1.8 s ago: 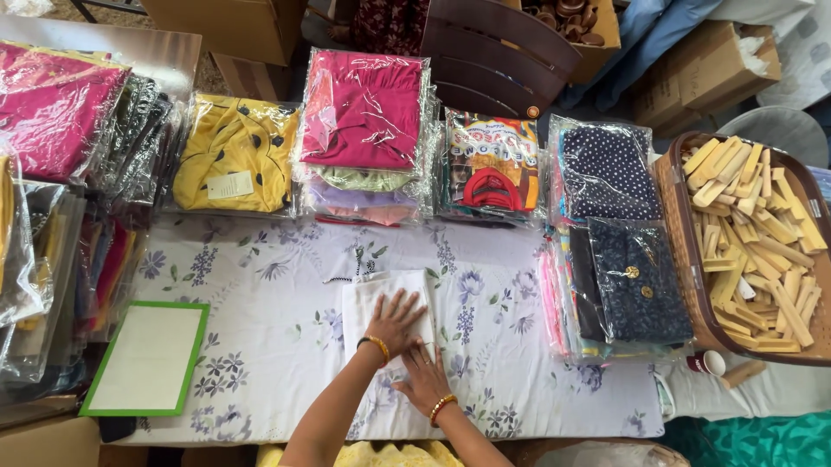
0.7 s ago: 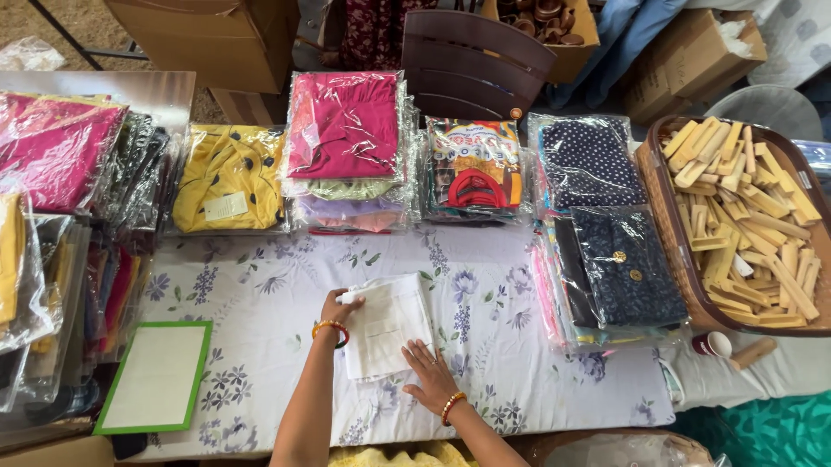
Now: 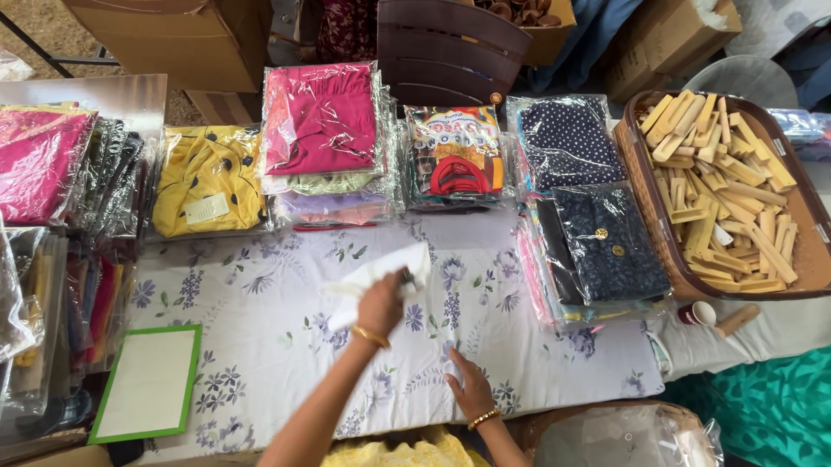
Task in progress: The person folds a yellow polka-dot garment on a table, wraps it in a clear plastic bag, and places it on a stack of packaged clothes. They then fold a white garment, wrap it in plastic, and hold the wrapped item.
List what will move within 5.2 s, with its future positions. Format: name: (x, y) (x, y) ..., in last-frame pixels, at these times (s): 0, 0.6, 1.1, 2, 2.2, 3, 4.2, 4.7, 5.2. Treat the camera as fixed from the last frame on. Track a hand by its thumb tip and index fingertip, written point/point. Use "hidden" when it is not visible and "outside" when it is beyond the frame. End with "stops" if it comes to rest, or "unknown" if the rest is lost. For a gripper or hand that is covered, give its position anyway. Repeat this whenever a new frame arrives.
white drawstring garment: (379, 283) (389, 317) (387, 315) (388, 315) (389, 314) (385, 314) (378, 314) (382, 313) (385, 314)
left hand: (400, 302)/(403, 274) (371, 348)/(378, 328) (394, 340)/(399, 334) (404, 329)/(402, 328) (403, 331)/(402, 330) (418, 330)/(417, 322) (409, 337)/(417, 310) (380, 330)/(381, 310) (339, 334)/(328, 319)
right hand: (446, 376)/(453, 347) (430, 368)/(426, 345) (433, 343)/(432, 333) (418, 345)/(428, 333) (418, 346)/(434, 318) (429, 331)/(430, 332) (423, 311)/(423, 299) (412, 331)/(428, 317) (424, 332)/(438, 309)

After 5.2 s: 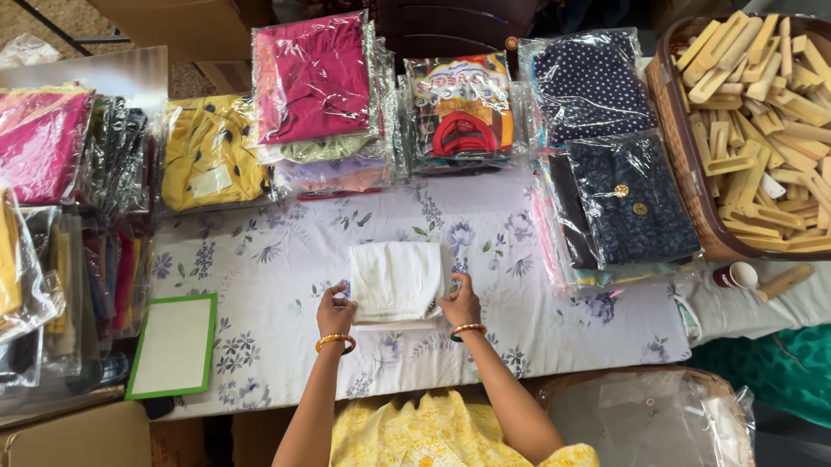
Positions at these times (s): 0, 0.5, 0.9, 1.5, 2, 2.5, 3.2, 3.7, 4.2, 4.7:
white drawstring garment: (396, 284) (395, 284) (390, 277) (396, 286) (396, 286) (396, 286) (396, 286) (391, 290) (355, 304) (339, 268)
clear plastic bag: hidden hidden hidden hidden hidden hidden (660, 417) (469, 298) (333, 243) (369, 264)
left hand: (354, 304)/(343, 290) (366, 291)/(364, 278) (391, 289)/(377, 259) (369, 307)/(353, 279) (363, 371)/(352, 337) (364, 378)/(356, 344) (372, 362)/(362, 332) (386, 331)/(399, 307) (332, 336)/(337, 316) (355, 291)/(354, 270)
right hand: (440, 300)/(453, 277) (435, 294)/(437, 279) (405, 293)/(412, 260) (479, 327)/(480, 306) (543, 432)/(588, 412) (564, 431)/(589, 420) (606, 394)/(602, 398) (480, 269)/(473, 267) (439, 247)/(438, 237) (458, 289)/(457, 276)

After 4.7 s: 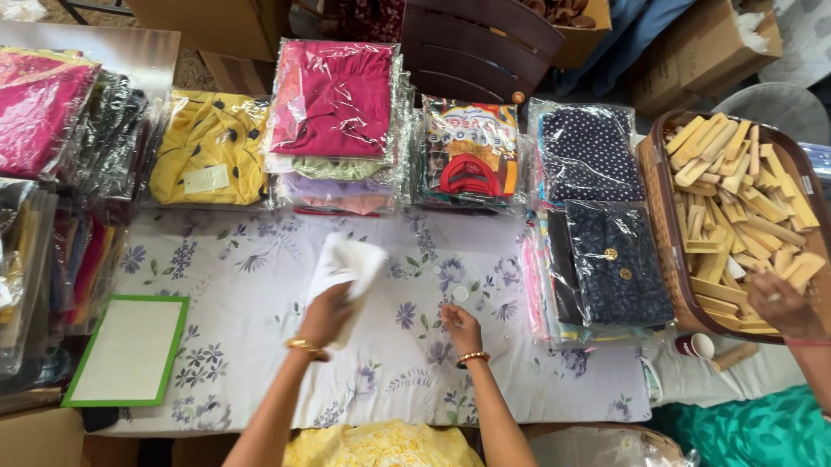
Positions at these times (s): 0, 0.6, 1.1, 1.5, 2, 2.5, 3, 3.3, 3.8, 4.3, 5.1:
white drawstring garment: (345, 283) (454, 307) (440, 325) (445, 311) (439, 309) (484, 294) (503, 327) (509, 332) (468, 351) (504, 342) (508, 332)
clear plastic bag: (426, 291) (503, 307) (503, 307) (503, 307) (503, 307) (503, 310) (491, 321) (487, 321) (483, 328) (492, 335) (492, 326)
left hand: (352, 307)/(352, 287) (405, 345)/(402, 315) (410, 348)/(382, 325) (409, 336)/(385, 313) (429, 321)/(419, 317) (417, 351)/(420, 314) (441, 353)/(437, 338) (434, 335)/(432, 335) (422, 320)/(423, 316) (423, 325)/(425, 321) (425, 335)/(422, 332)
right hand: (444, 318)/(445, 306) (498, 307)/(504, 295) (453, 316)/(457, 300) (471, 306)/(479, 288) (446, 327)/(461, 290) (487, 312)/(496, 288) (507, 348)/(515, 322) (512, 354)/(522, 328) (479, 370)/(480, 341) (509, 365)/(518, 339) (508, 354)/(523, 332)

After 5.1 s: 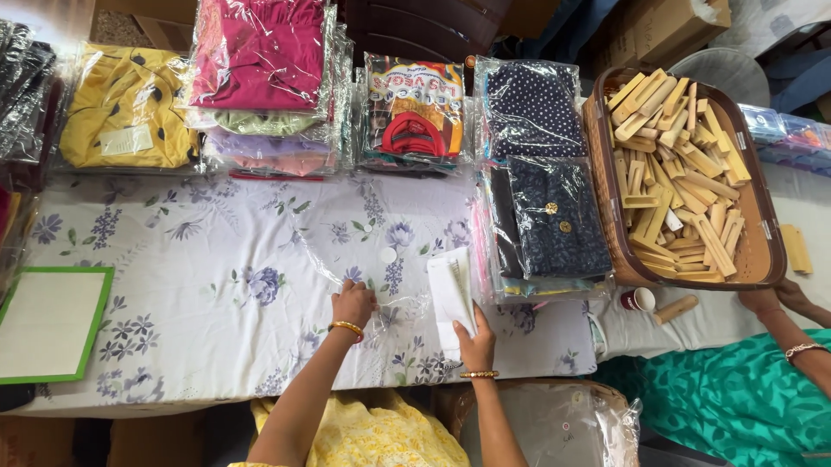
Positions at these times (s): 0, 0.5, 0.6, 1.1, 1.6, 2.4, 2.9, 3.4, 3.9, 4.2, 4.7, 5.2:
white drawstring garment: (452, 298) (401, 323) (402, 320) (393, 296) (382, 285) (374, 298) (376, 315) (370, 309) (380, 284) (388, 269) (367, 280) (360, 274)
clear plastic bag: (367, 270) (360, 267) (356, 264) (348, 270) (377, 266) (356, 272) (356, 275) (348, 282) (355, 261) (365, 247) (345, 256) (339, 254)
left hand: (377, 307)/(373, 304) (370, 292)/(374, 285) (365, 294)/(376, 290) (367, 298)/(385, 281) (397, 321)/(424, 299) (371, 346)/(386, 320) (348, 341)/(358, 315) (335, 350)/(343, 324) (336, 353)/(344, 326) (339, 353)/(347, 326) stops
right hand: (456, 322)/(471, 299) (423, 345)/(419, 318) (426, 345)/(423, 318) (425, 329)/(425, 300) (398, 321)/(399, 305) (394, 334)/(386, 322) (382, 337)/(370, 323) (351, 363)/(336, 330) (375, 331)/(349, 309) (378, 309)/(362, 280) (368, 327)/(336, 306) (360, 323)/(334, 302)

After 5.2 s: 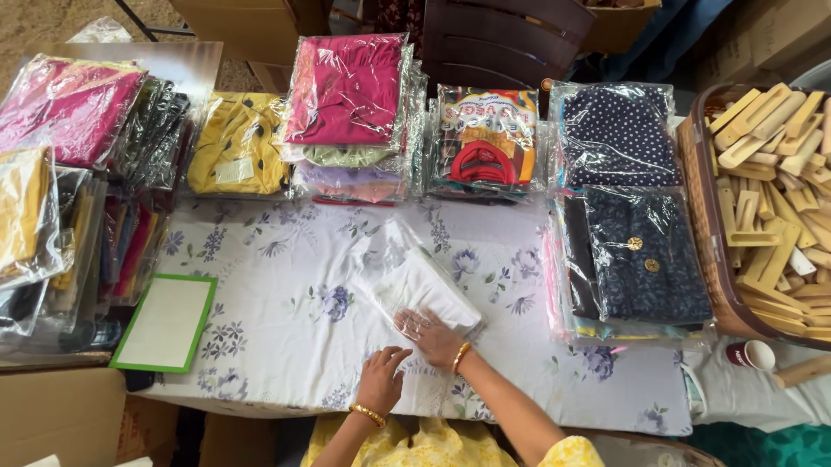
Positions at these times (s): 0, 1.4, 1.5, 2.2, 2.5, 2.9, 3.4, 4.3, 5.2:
white drawstring garment: (422, 296) (417, 307) (419, 303) (425, 297) (419, 303) (426, 304) (429, 299) (438, 310) (453, 291)
clear plastic bag: (404, 275) (397, 284) (399, 280) (398, 277) (396, 279) (400, 279) (407, 271) (306, 263) (298, 247)
left hand: (399, 375)/(410, 351) (397, 370)/(403, 349) (397, 371)/(405, 351) (393, 375)/(399, 355) (392, 374)/(398, 355) (380, 326)/(376, 313) (369, 266)/(370, 270) (266, 265)/(253, 264) (393, 320)/(397, 291)
right hand: (419, 345)/(396, 322) (425, 332)/(426, 305) (422, 331)/(418, 302) (418, 325)/(424, 282) (409, 333)/(413, 290) (447, 337)/(446, 312) (458, 314)/(478, 302) (490, 313)/(504, 304) (516, 289)/(515, 267)

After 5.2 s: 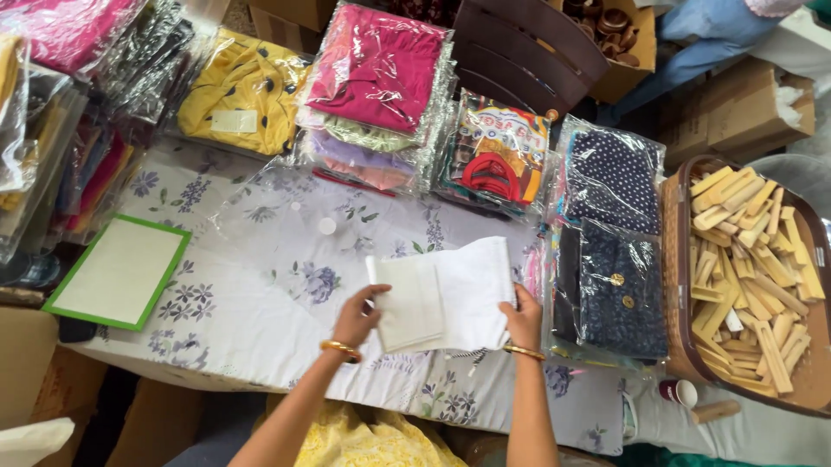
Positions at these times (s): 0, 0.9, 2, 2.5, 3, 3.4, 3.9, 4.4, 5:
white drawstring garment: (441, 298) (402, 311) (407, 312) (377, 303) (372, 302) (372, 305) (398, 299) (396, 304) (390, 307)
left hand: (376, 316)/(386, 288) (331, 316)/(327, 293) (334, 314)/(327, 286) (329, 302)/(325, 290) (339, 315)/(333, 294) (345, 316)/(328, 291) (379, 316)/(363, 299) (364, 322)/(355, 321) (381, 326)/(360, 313)
right hand: (500, 306)/(503, 285) (385, 313)/(409, 286) (459, 334)/(489, 321) (378, 327)/(391, 299) (399, 328)/(412, 307) (395, 314)/(403, 306) (418, 321)/(426, 303) (373, 364)/(382, 334) (417, 315)/(431, 300)

